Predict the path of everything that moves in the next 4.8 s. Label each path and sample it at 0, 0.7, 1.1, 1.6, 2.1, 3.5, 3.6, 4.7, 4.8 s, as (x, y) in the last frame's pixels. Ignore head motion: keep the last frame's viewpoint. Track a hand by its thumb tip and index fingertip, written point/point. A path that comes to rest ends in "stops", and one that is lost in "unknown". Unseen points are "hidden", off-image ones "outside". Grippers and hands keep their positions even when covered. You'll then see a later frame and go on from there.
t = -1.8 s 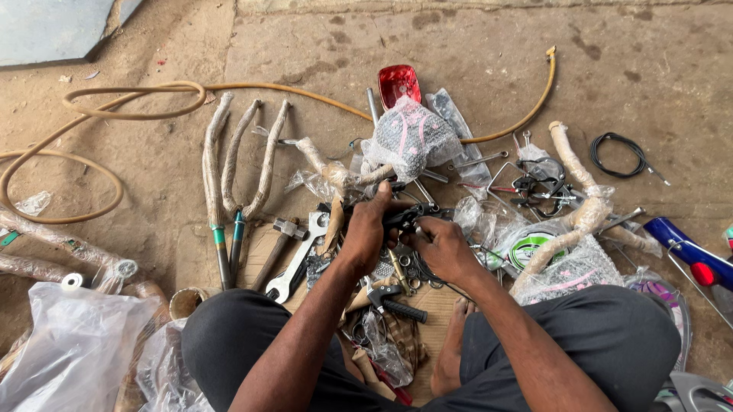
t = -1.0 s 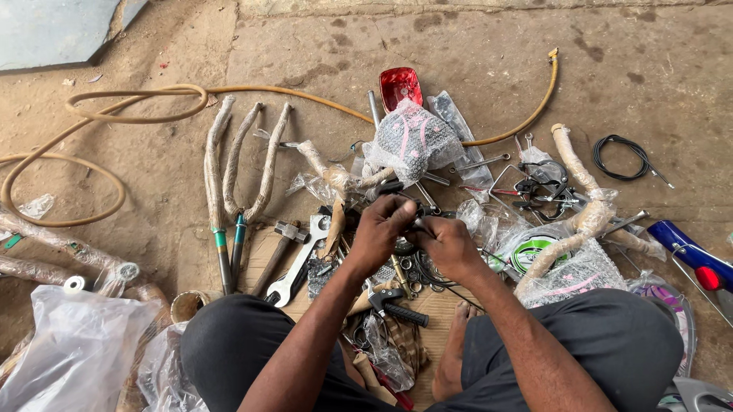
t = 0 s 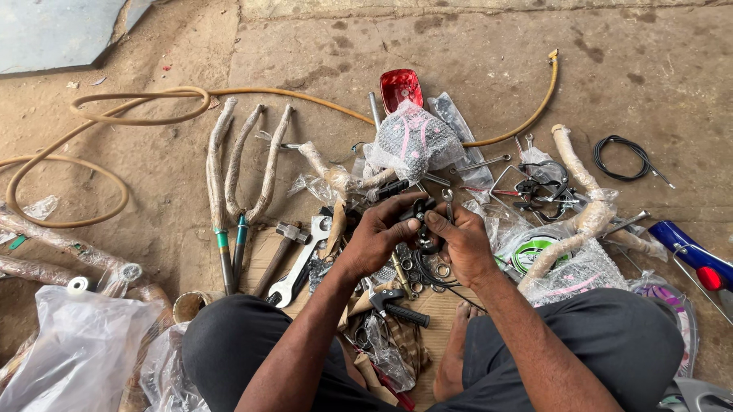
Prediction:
black brake caliper with cable: (419, 221) (406, 212) (401, 203) (404, 208) (408, 216) (408, 218) (409, 219) (404, 224) (403, 225)
small steel spanner: (449, 209) (439, 213) (413, 208) (412, 205) (427, 196) (445, 200) (447, 200) (425, 218) (429, 227)
left hand: (421, 224)/(424, 196) (387, 200)/(416, 209) (384, 194)/(398, 225) (393, 199)/(411, 216) (420, 223)/(416, 204) (416, 239)/(415, 228) (419, 238)/(417, 230) (376, 203)/(422, 232) (377, 202)/(419, 234)
right hand: (432, 214)/(432, 220) (417, 218)/(417, 218) (410, 214)/(417, 205) (413, 211)/(419, 204) (419, 208)/(412, 199) (427, 210)/(421, 205) (428, 208)/(421, 203) (443, 224)/(440, 208) (436, 234)/(431, 221)

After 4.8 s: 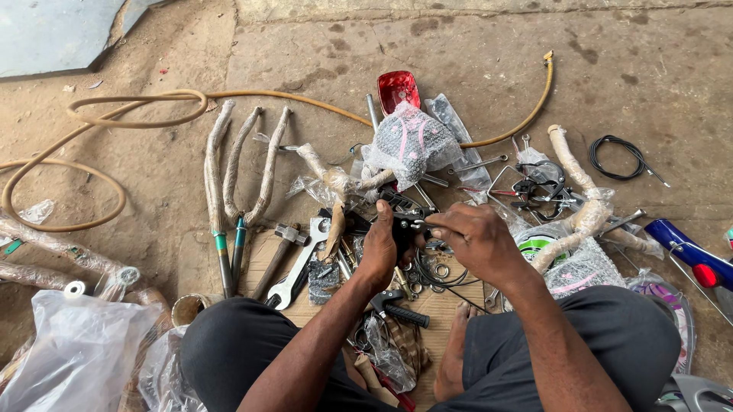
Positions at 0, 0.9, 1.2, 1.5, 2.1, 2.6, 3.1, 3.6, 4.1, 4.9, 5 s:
black brake caliper with cable: (402, 225) (389, 225) (384, 227) (384, 227) (401, 234) (389, 230) (386, 230) (374, 227) (384, 225) (373, 234) (372, 231)
small steel spanner: (428, 227) (412, 226) (406, 230) (399, 230) (417, 231) (410, 228) (398, 235) (390, 230) (405, 226) (389, 239) (387, 235)
left hand: (376, 203)/(418, 234) (365, 199)/(401, 229) (362, 199)/(393, 229) (361, 197)/(390, 228) (388, 210)/(395, 251) (369, 208)/(393, 236) (367, 208)/(387, 235) (354, 200)/(374, 219) (369, 198)/(379, 231) (361, 210)/(372, 238) (357, 208)/(372, 234)
right hand: (435, 234)/(430, 220) (418, 234)/(422, 227) (411, 237)/(412, 230) (406, 236)/(409, 235) (420, 228)/(421, 229) (413, 226)/(418, 224) (405, 235)/(411, 236) (388, 235)/(390, 240) (403, 228)/(412, 227) (390, 233)/(395, 238) (387, 232)/(394, 237)

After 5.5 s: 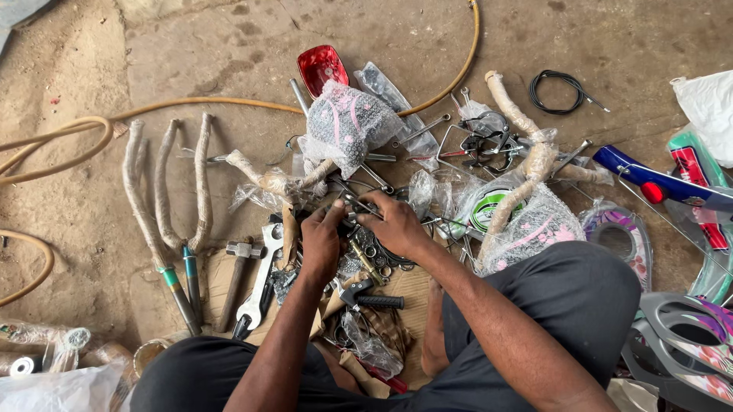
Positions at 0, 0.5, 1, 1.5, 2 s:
black brake caliper with cable: (347, 213) (373, 205) (372, 207) (367, 209) (364, 213)
small steel spanner: (364, 207) (397, 185) (450, 175) (433, 208) hidden
left hand: (340, 202)/(348, 212) (365, 208)/(353, 198) (362, 213)/(353, 211) (352, 211)/(342, 209) (370, 221)/(360, 238)
right hand: (356, 217)/(361, 196) (381, 191)/(402, 173) (447, 179)/(439, 180) (422, 216)/(427, 213) (428, 169)/(432, 166)

